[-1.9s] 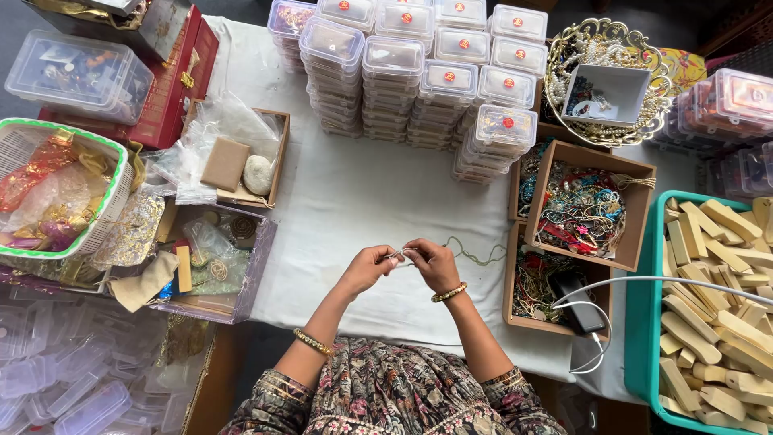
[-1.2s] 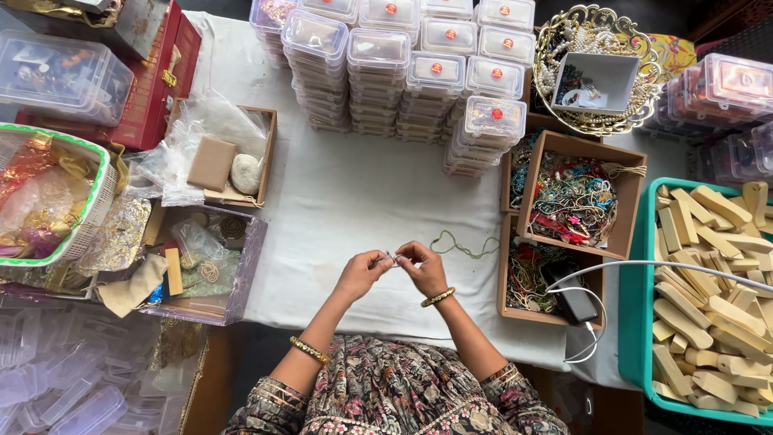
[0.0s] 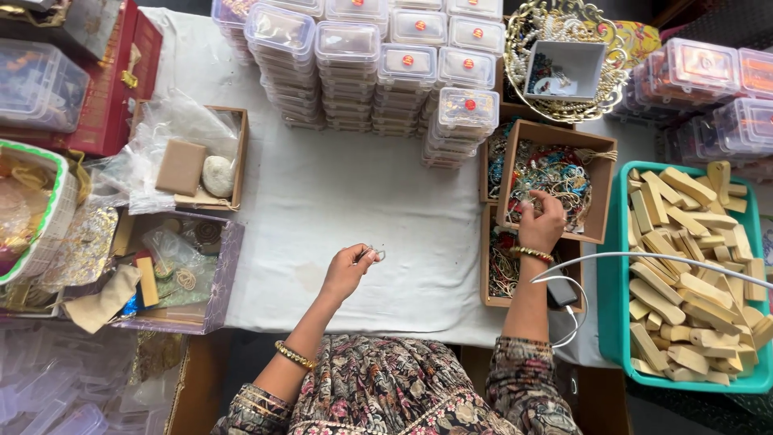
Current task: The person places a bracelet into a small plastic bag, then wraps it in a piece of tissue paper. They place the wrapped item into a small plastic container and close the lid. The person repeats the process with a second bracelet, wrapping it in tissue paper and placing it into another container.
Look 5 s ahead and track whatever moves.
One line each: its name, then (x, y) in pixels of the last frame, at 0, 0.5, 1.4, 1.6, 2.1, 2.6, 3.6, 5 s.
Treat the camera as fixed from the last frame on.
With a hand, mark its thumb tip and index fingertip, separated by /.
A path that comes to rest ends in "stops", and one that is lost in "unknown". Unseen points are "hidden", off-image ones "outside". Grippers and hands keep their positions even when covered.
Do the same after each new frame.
thin dark cord bracelet: (373, 255) (374, 249) (380, 244) (373, 246) (390, 244) (396, 255) (397, 245) (404, 254)
small clear zip bag: hidden hidden hidden hidden hidden hidden (275, 214) (337, 231)
left hand: (374, 254)/(376, 262) (381, 251)/(383, 260) (373, 249)/(376, 247) (365, 250)/(365, 246) (297, 235)/(291, 227) (186, 249)/(160, 247) (277, 201)/(276, 204) (346, 248)/(346, 244)
right hand: (531, 195)/(535, 190) (482, 206)/(485, 201) (396, 244)/(392, 245) (383, 249)/(384, 247) (392, 235)/(389, 236) (396, 249)/(394, 246) (391, 247)/(392, 244) (407, 256)/(404, 252)

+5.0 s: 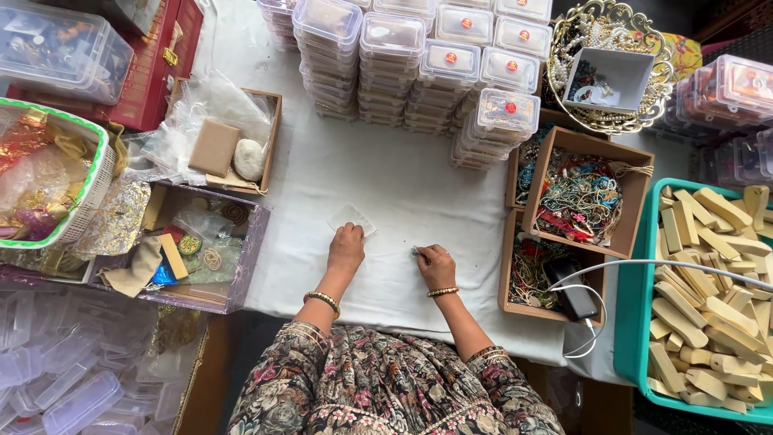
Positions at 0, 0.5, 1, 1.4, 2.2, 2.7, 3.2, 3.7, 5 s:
thin dark cord bracelet: (418, 251) (389, 247) hidden hidden (398, 239) (395, 245) (388, 238) (386, 232) (385, 226)
small clear zip bag: (353, 222) (377, 239) (375, 240) (378, 237) (391, 243) (390, 246) (386, 240) (385, 235) (389, 232)
left hand: (360, 241)/(361, 237) (381, 251)/(379, 247) (376, 245)/(373, 246) (380, 249)/(376, 249) (389, 246)/(384, 246) (383, 249)/(379, 247) (384, 248)/(380, 245) (384, 239)/(380, 239) (380, 237)/(383, 227)
right hand: (421, 254)/(418, 249) (389, 248)/(390, 242) (386, 251)/(385, 246) (389, 247)/(390, 246) (394, 241)/(397, 226) (393, 256)/(403, 234) (389, 243)/(394, 231) (396, 238)/(399, 225) (405, 235)/(409, 221)

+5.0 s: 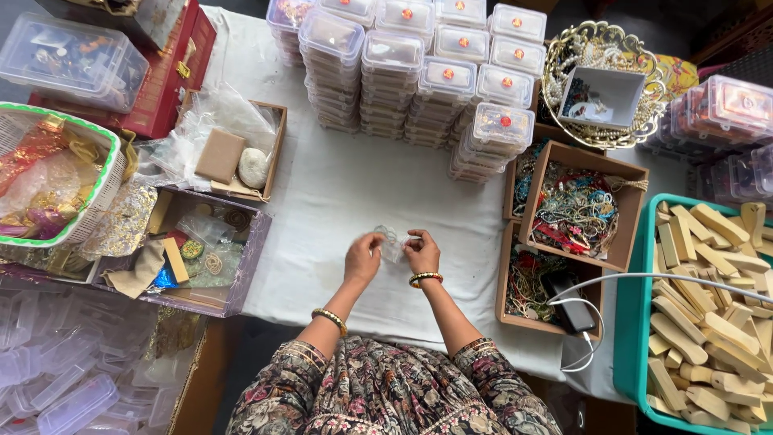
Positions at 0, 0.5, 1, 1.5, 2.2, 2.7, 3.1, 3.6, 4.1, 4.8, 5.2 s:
thin dark cord bracelet: (385, 237) (383, 241) (392, 251) (393, 258) (391, 242) (408, 247) (408, 247) (406, 249) (408, 247) (419, 250) (421, 249)
small clear zip bag: (389, 243) (388, 236) (392, 245) (394, 250) (393, 230) (412, 239) (411, 242) (409, 243) (410, 241) (420, 245) (424, 245)
sheer yellow tissue-like pouch: hidden hidden hidden hidden hidden hidden hidden hidden (54, 135) (365, 219) (373, 225)
left hand: (380, 247)/(383, 237) (387, 218)/(386, 223) (389, 232)/(386, 238) (389, 236)/(388, 233) (344, 221)/(342, 213) (165, 167)/(163, 159) (64, 216)/(30, 200) (89, 185)/(84, 179) (28, 131)/(21, 122) (348, 232)/(367, 229) (361, 243)/(375, 238)
right hand: (404, 246)/(408, 233) (401, 239)/(401, 234) (402, 231)/(400, 232) (394, 237)/(394, 237) (393, 233)/(394, 226) (412, 241)/(412, 235) (413, 242)/(414, 236) (411, 243)/(412, 237) (411, 240)/(413, 237) (422, 244)/(421, 237) (432, 244)/(433, 236)

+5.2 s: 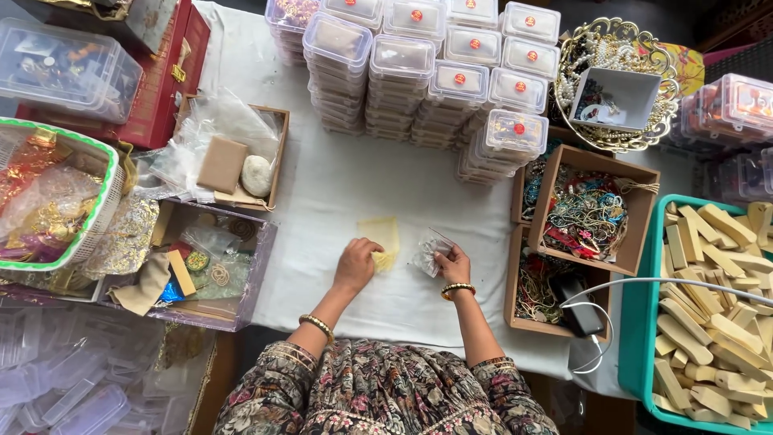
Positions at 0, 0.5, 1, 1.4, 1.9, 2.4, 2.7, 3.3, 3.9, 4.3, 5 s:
thin dark cord bracelet: (425, 257) (426, 261) (425, 269) (425, 276) (425, 283) (423, 267) (423, 265) (416, 278) (415, 271) (423, 270) (426, 271)
small clear zip bag: (429, 253) (427, 257) (429, 261) (426, 266) (427, 272) (423, 262) (423, 262) (420, 270) (418, 264) (426, 259) (426, 260)
left hand: (366, 255)/(379, 251) (421, 256)/(423, 253) (436, 264)/(423, 261) (435, 260)/(424, 258) (426, 266)/(425, 261) (428, 267)/(426, 265) (429, 266)/(420, 268) (426, 263)/(422, 260) (423, 256)/(419, 261) (418, 259)/(420, 253) (426, 263)/(423, 253)
right hand: (436, 252)/(437, 243) (436, 259)/(430, 251) (434, 262)/(438, 259) (438, 260)/(441, 255) (437, 261)/(439, 249) (435, 262)/(434, 254) (430, 269)/(427, 254) (433, 264)/(434, 251) (433, 264)/(436, 249) (433, 258)/(435, 252) (434, 254)/(437, 253)

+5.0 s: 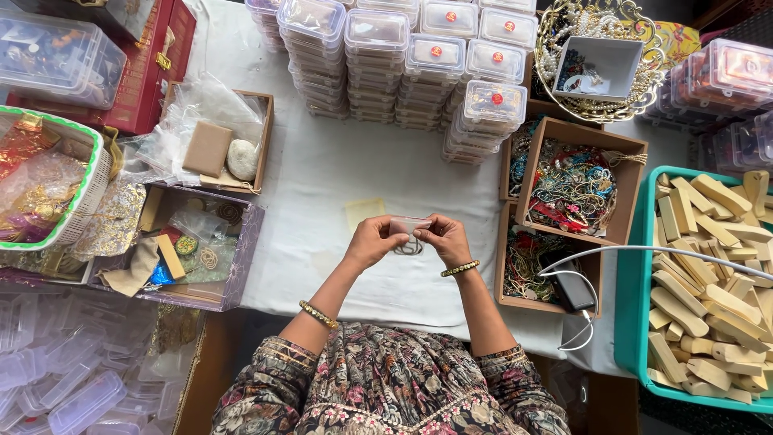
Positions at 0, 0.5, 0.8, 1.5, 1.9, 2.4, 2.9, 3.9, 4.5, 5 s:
thin dark cord bracelet: (408, 245) (404, 242) (397, 239) (418, 234) (442, 223) (448, 228) (425, 233) (391, 225) stops
small clear zip bag: (408, 234) (406, 235) (399, 233) (421, 230) (446, 218) (453, 223) (428, 229) (397, 219) stops
sheer yellow tissue-like pouch: (365, 213) (365, 213) (365, 213) (369, 225) (383, 240) (376, 235) (364, 231) stops
left hand: (408, 237)/(405, 227) (389, 226)/(396, 227) (387, 223)/(396, 227) (367, 218)/(345, 194) (381, 211)/(387, 200) (352, 227)/(354, 230) (391, 229)/(381, 227) (377, 239)/(384, 234) (374, 238)/(381, 235) (370, 232)/(375, 225)
right hand: (416, 229)/(420, 228) (427, 231)/(418, 227) (410, 227)/(407, 221) (422, 235)/(422, 231) (445, 227)/(447, 220) (451, 228)/(453, 222) (429, 233)/(430, 227) (402, 223)/(400, 214) (404, 223)/(401, 212) (398, 224)/(400, 218)

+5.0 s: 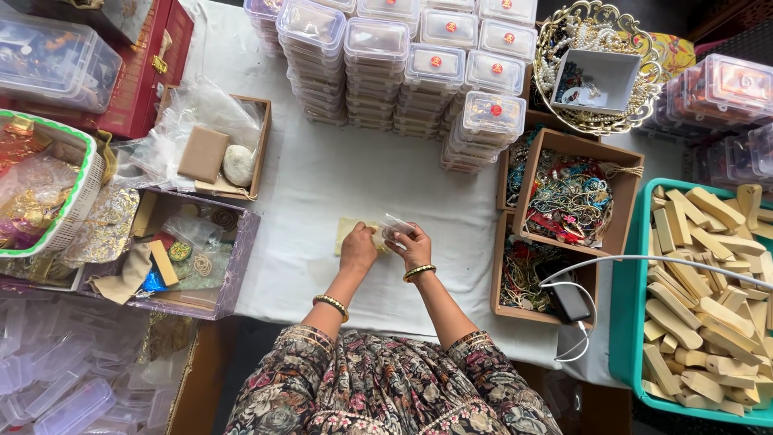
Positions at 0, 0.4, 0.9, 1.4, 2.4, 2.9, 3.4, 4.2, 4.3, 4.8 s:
small clear zip bag: (395, 228) (390, 244) (391, 241) (395, 237) hidden hidden hidden hidden hidden hidden
sheer yellow tissue-like pouch: (358, 234) (351, 227) (355, 221) (363, 212) (370, 220) (371, 232) (365, 243) (363, 234) (365, 240) (392, 240)
left hand: (368, 239)/(373, 232) (374, 240)/(377, 227) (380, 240)/(385, 226) (377, 247)/(387, 223) (391, 250)/(405, 232) (386, 240)/(386, 247) (396, 258)/(388, 260) (384, 249)/(387, 238) (387, 247)/(389, 237) (390, 227)/(383, 194)
right hand: (396, 232)/(398, 226) (397, 245)/(398, 239) (394, 240)/(399, 234) (398, 236)/(403, 238) (403, 230)/(403, 226) (395, 236)/(396, 239) (398, 243)/(398, 245) (396, 239)/(391, 235) (396, 237)/(392, 233) (403, 226)/(403, 222)

